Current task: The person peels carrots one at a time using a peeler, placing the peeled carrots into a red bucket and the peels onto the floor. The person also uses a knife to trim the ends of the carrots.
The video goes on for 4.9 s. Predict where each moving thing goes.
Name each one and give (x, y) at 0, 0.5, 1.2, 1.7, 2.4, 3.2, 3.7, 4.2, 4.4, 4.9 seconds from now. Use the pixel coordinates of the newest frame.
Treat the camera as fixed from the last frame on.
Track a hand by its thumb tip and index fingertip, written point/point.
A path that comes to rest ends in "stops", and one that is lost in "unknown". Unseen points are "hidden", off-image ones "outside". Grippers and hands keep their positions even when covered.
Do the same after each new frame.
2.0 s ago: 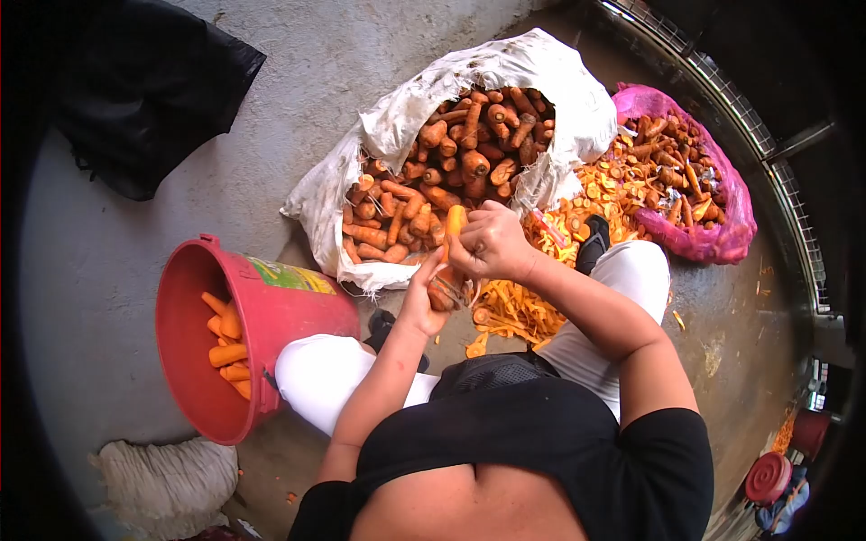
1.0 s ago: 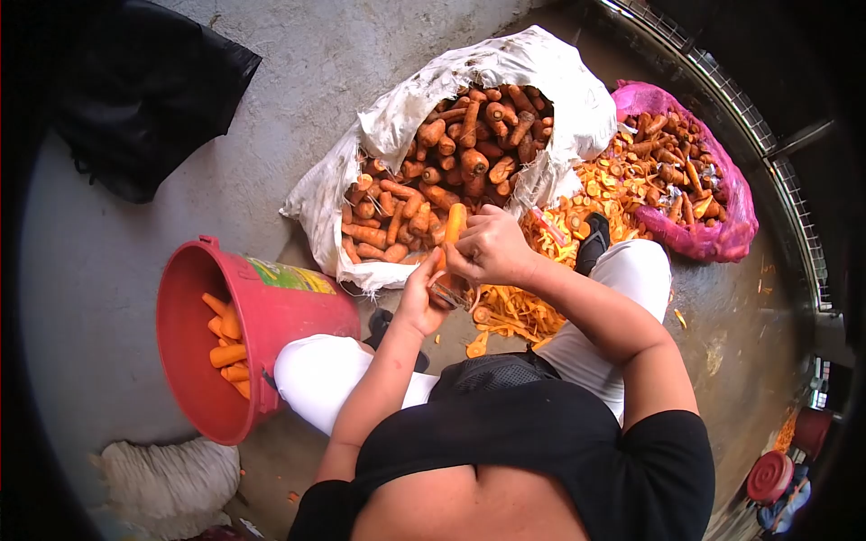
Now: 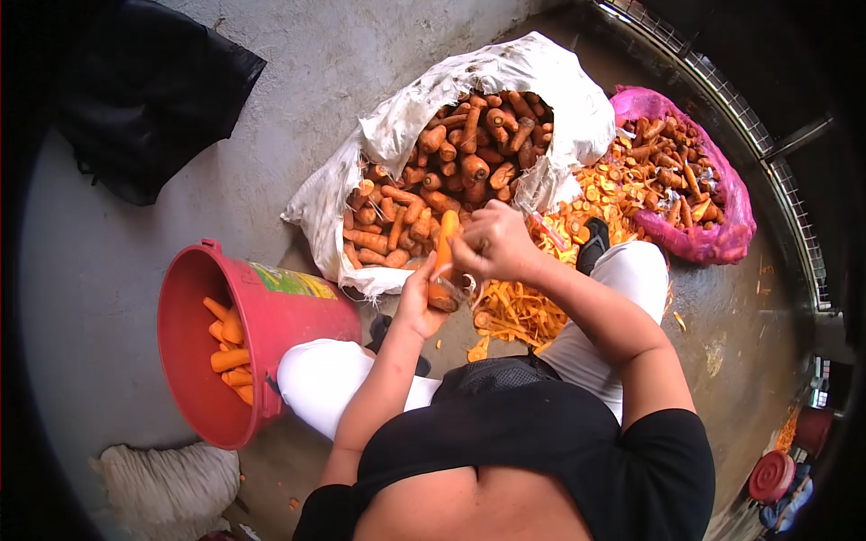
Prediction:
large carrot: (445, 261) (458, 280) (448, 262) (463, 277) (446, 262) (444, 265) (446, 250) (445, 248) (454, 264) (448, 258)
metal Y-shaped peeler: (455, 275) (471, 215) (458, 288) (490, 194) (456, 289) (459, 257) (456, 286) (453, 285) (459, 238) (472, 218)
left hand: (431, 254)/(454, 251) (441, 268)/(472, 279) (435, 254)/(456, 253) (443, 269)/(472, 277) (428, 255)/(455, 257) (425, 250)/(451, 249) (426, 249)/(449, 247) (426, 249)/(454, 252) (436, 257)/(461, 269) (428, 250)/(454, 263)
right hand: (455, 243)/(479, 255) (475, 185)/(487, 204) (453, 253)/(480, 264) (499, 165)/(513, 186) (448, 255)/(473, 264) (459, 217)/(475, 231) (445, 247)/(466, 257) (449, 243)/(471, 254) (460, 201)/(477, 221) (479, 181)/(490, 206)

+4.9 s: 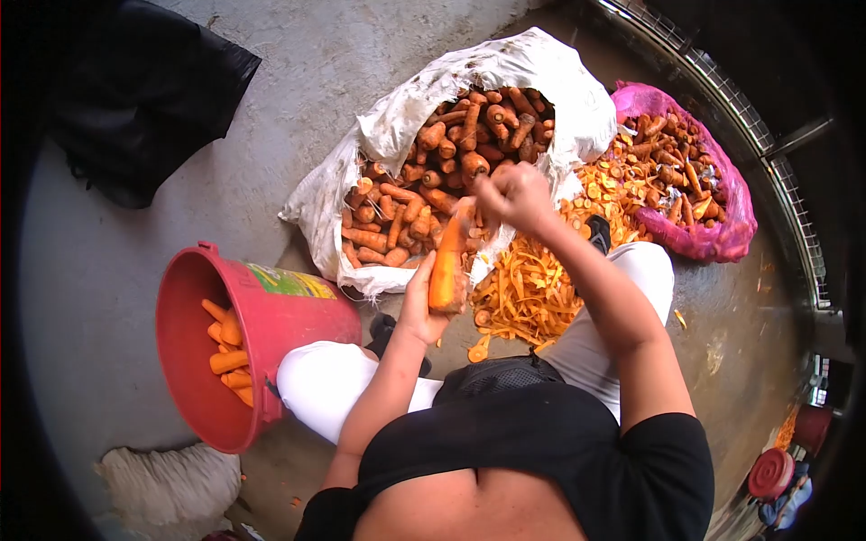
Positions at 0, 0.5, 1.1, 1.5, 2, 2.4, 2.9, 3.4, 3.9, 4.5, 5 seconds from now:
metal Y-shaped peeler: (474, 219) (458, 275) (452, 277) (457, 256) (463, 238) (464, 235) (464, 263) (490, 197) (458, 270) (523, 165) (458, 297)
left hand: (428, 252)/(456, 265) (428, 257)/(451, 261) (422, 252)/(448, 259) (432, 254)/(456, 258) (428, 254)/(459, 255) (430, 262)/(461, 264) (422, 257)/(449, 263) (434, 266)/(465, 273) (425, 256)/(457, 259) (441, 263)/(485, 259) (428, 259)/(459, 265)
right hand: (481, 181)/(492, 207) (453, 232)/(478, 247) (450, 235)/(474, 251) (462, 212)/(482, 227) (469, 197)/(483, 223) (473, 195)/(494, 212) (465, 223)/(486, 239) (497, 160)/(510, 185) (461, 228)/(483, 248) (537, 137)/(547, 167) (454, 254)/(481, 265)

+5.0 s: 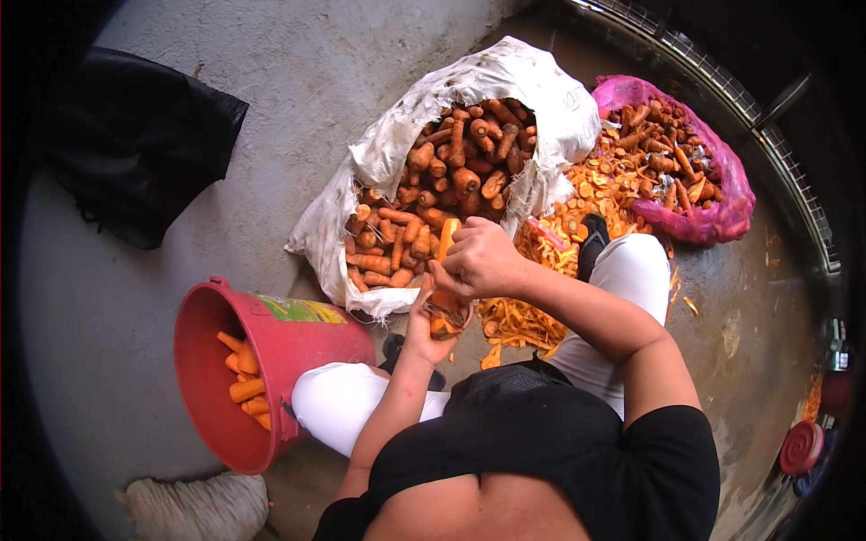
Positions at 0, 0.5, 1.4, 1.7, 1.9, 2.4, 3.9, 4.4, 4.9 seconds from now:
large carrot: (447, 280) (455, 291) (453, 289) (456, 290) (460, 292) (455, 288) (462, 290) (450, 277) (447, 264)
metal Y-shaped peeler: (448, 307) (491, 190) (455, 284) (456, 282) (470, 231) (454, 277) (509, 202) (458, 277) (504, 224)
left hand: (421, 275)/(450, 277) (434, 283)/(474, 278) (424, 283)/(467, 289) (453, 300)/(469, 296) (460, 311)/(472, 289) (449, 305)/(464, 291) (446, 324)/(466, 294) (463, 319)/(449, 270) (457, 308)/(441, 273)
right hand: (440, 267)/(467, 274) (498, 157)/(519, 185) (448, 248)/(476, 258) (450, 249)/(473, 259) (469, 201)/(489, 220) (449, 243)/(474, 253) (511, 176)/(528, 192) (456, 234)/(480, 249) (514, 185)/(531, 213)

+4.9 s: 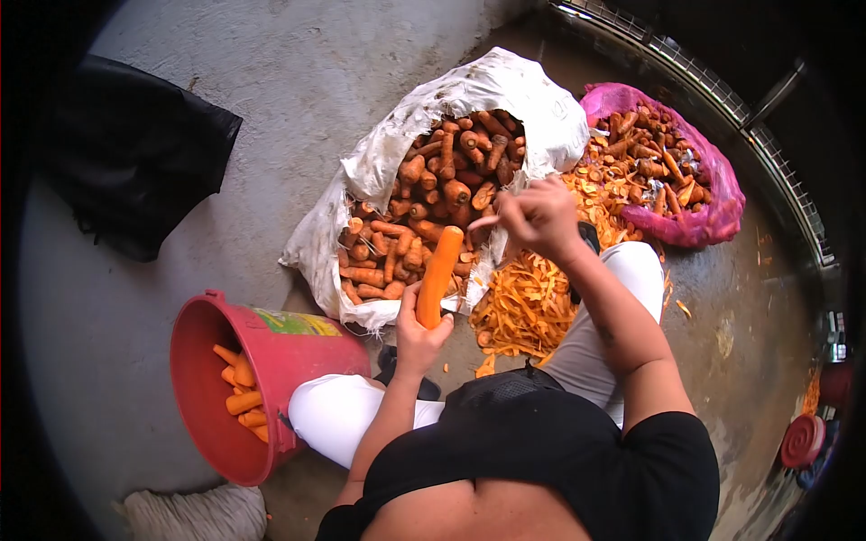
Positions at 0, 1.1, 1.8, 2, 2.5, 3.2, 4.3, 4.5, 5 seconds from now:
large carrot: (438, 276) (425, 281) (445, 271) (442, 272) (453, 291) (448, 286) (443, 282) stops
metal Y-shaped peeler: (492, 235) (483, 217) (476, 212) (460, 261) (469, 235) (456, 315) (448, 312) (451, 303) (453, 290)
left hand: (449, 318)/(432, 285) (402, 278)/(435, 285) (463, 293)/(453, 266) (425, 276)/(449, 271) (433, 285)/(457, 287) (427, 285)/(448, 284) (425, 281)/(448, 287) stops
right hand: (502, 198)/(519, 224) (483, 187)/(495, 221) (483, 180)/(494, 197) (457, 225)/(468, 236) (467, 199)/(489, 218) (447, 276)/(476, 284) (438, 271)/(464, 279) (439, 264)/(465, 273) (450, 246)/(468, 260)

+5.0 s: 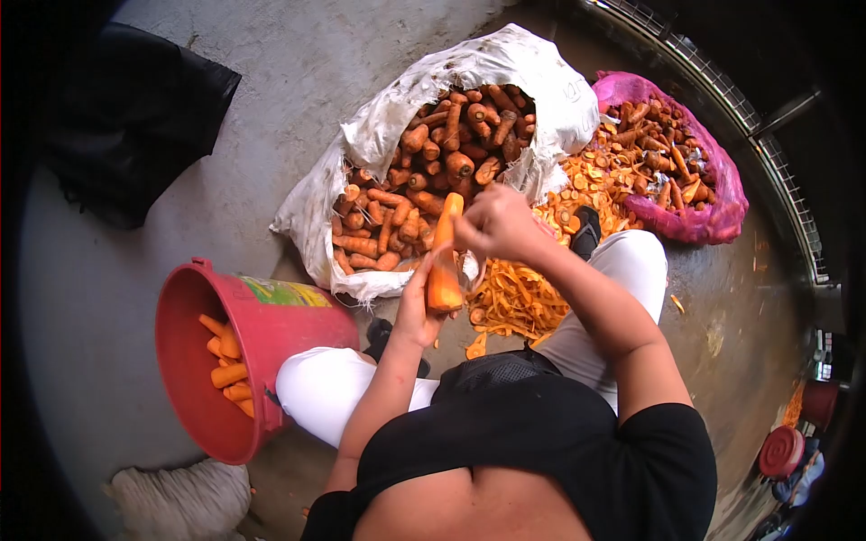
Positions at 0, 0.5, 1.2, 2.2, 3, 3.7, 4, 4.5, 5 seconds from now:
large carrot: (444, 254) (459, 274) (452, 256) (467, 272) (429, 227) (400, 253) (387, 268) (387, 276) (395, 275)
metal Y-shaped peeler: (459, 265) (480, 202) (455, 293) (536, 157) (526, 216) (501, 230) (483, 258) (470, 280) (459, 281)
knife with pink-red handle: (534, 219) (534, 219) (534, 219) (534, 219) (526, 212) (482, 215) (471, 248) (456, 266) (449, 269)
left hand: (422, 255)/(450, 262) (439, 268)/(458, 273) (428, 261)/(454, 255) (452, 290)/(456, 256) (432, 243)/(419, 224) (395, 268)/(384, 249) (384, 285)/(373, 266) (386, 290)/(374, 273) (394, 291)/(384, 274)
right hand: (458, 218)/(477, 234) (492, 167)/(507, 188) (455, 248)/(483, 261) (545, 135)/(563, 151) (531, 225)/(539, 217) (493, 227)/(488, 212) (468, 274)/(470, 255) (459, 284)/(457, 272) (453, 283)/(451, 276)

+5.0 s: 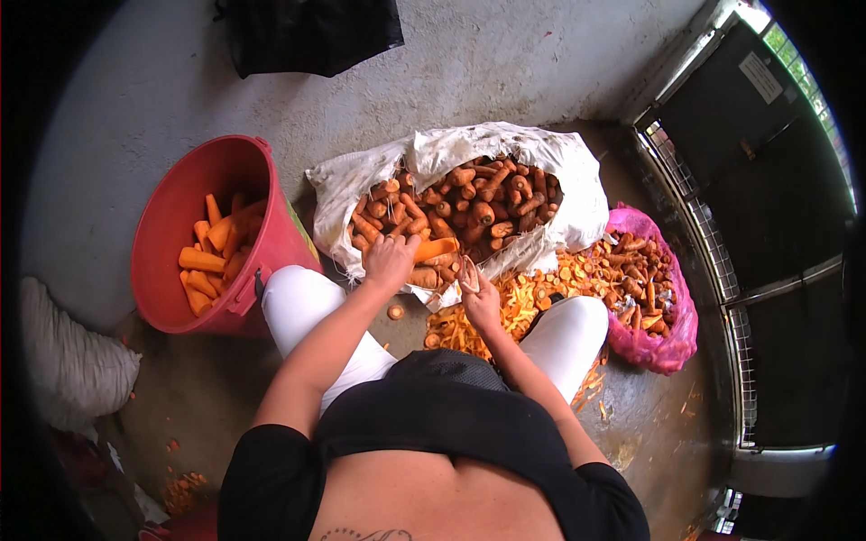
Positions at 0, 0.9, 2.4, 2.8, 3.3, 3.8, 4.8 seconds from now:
large carrot: (417, 252) (423, 261) (448, 267) (419, 254) (416, 255) stops
metal Y-shaped peeler: (467, 276) (473, 283) (532, 239) (504, 271) (472, 287) stops
knife with pink-red handle: (463, 265) (468, 270) (511, 231) (496, 258) (463, 273) stops
left hand: (408, 263)/(410, 245) (414, 270)/(419, 253) (389, 228)/(455, 256) (423, 261)/(433, 243) (418, 261)/(424, 249) (419, 253)/(425, 244) (421, 251)/(421, 248)
right hand: (464, 274)/(462, 271) (466, 283)/(467, 284) (503, 256)/(502, 226) (505, 260)/(485, 272) (464, 283)/(460, 296) stops

